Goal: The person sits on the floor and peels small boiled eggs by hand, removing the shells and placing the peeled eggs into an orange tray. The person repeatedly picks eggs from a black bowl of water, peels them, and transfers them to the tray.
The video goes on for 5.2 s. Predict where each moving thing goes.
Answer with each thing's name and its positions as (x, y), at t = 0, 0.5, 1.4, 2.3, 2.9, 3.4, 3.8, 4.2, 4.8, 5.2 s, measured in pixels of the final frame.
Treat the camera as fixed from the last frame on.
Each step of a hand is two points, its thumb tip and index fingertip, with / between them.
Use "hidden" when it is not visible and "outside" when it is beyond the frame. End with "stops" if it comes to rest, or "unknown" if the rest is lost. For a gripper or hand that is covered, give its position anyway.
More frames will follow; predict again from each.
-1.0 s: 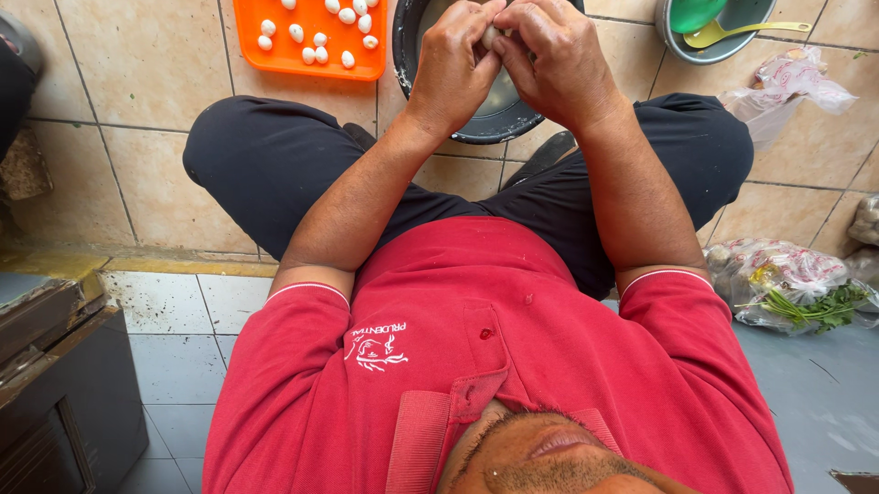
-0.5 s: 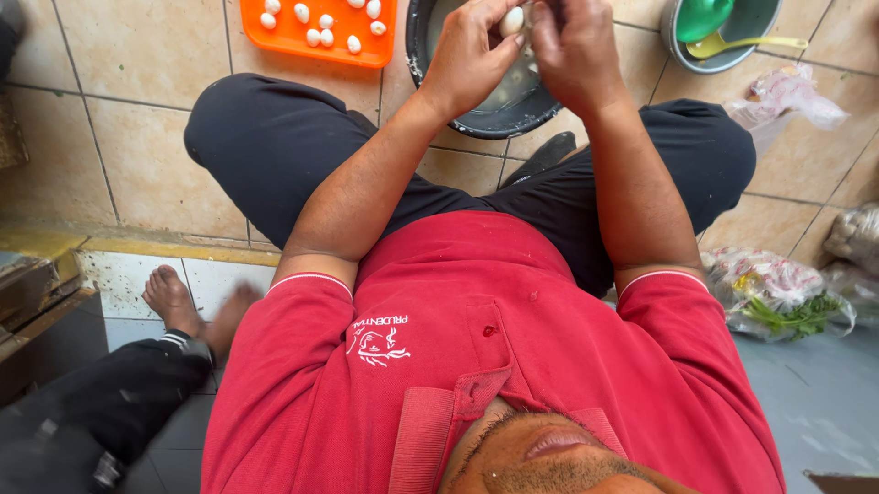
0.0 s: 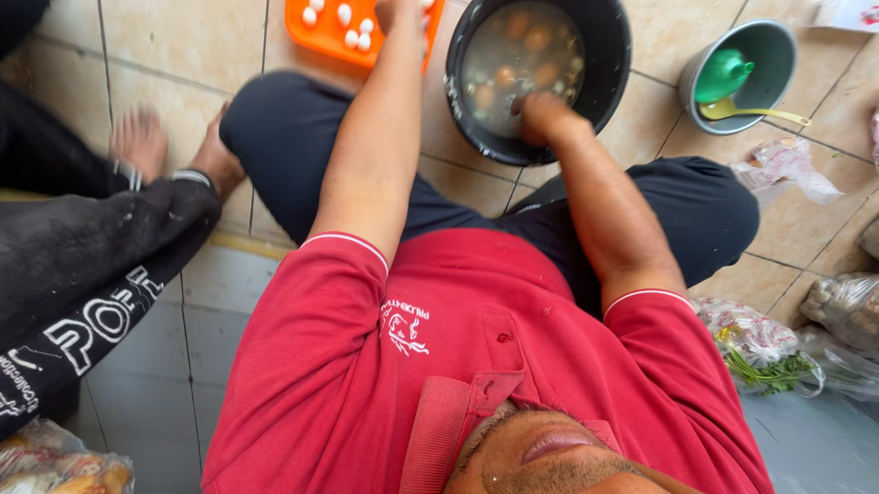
small speckled quail egg: hidden hidden hidden hidden hidden (593, 15) (586, 19) (581, 35) (585, 52) (574, 33)
right hand: (517, 121)/(509, 109) (503, 106)/(502, 96) (504, 87)/(500, 72) (534, 78)/(541, 67) (532, 44)/(528, 32) (590, 21)/(596, 13) (598, 32)/(599, 20) (597, 42)/(604, 36) (596, 50)/(606, 48) (598, 56)/(596, 56)

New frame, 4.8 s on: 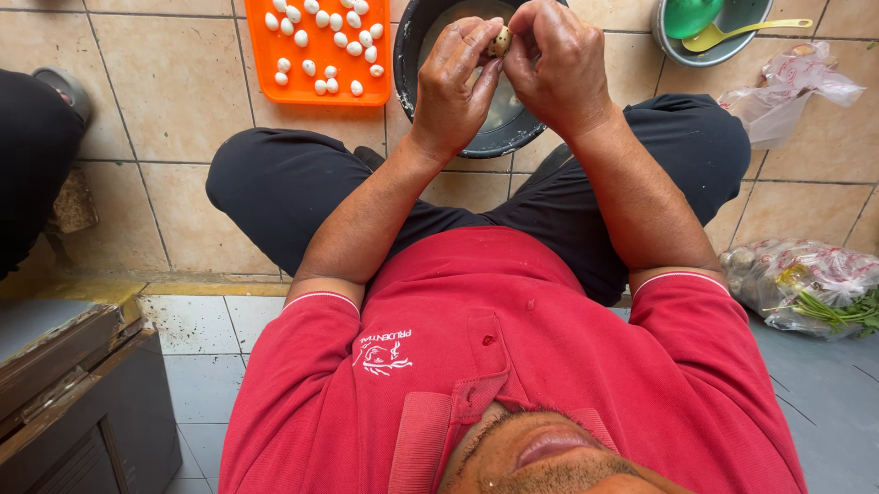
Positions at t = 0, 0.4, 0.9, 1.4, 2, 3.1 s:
small speckled quail egg: (500, 40) (489, 26) (492, 29) (492, 29) (502, 35) (505, 52)
left hand: (497, 62)/(498, 22) (475, 39)/(492, 8) (487, 42)/(500, 14) (491, 45)/(500, 17) (511, 52)/(509, 24) (511, 72)/(513, 39)
right hand: (510, 35)/(517, 30) (520, 39)/(519, 39) (503, 42)/(504, 28) (512, 34)/(517, 25) (515, 17)/(510, 11) (528, 43)/(527, 41)

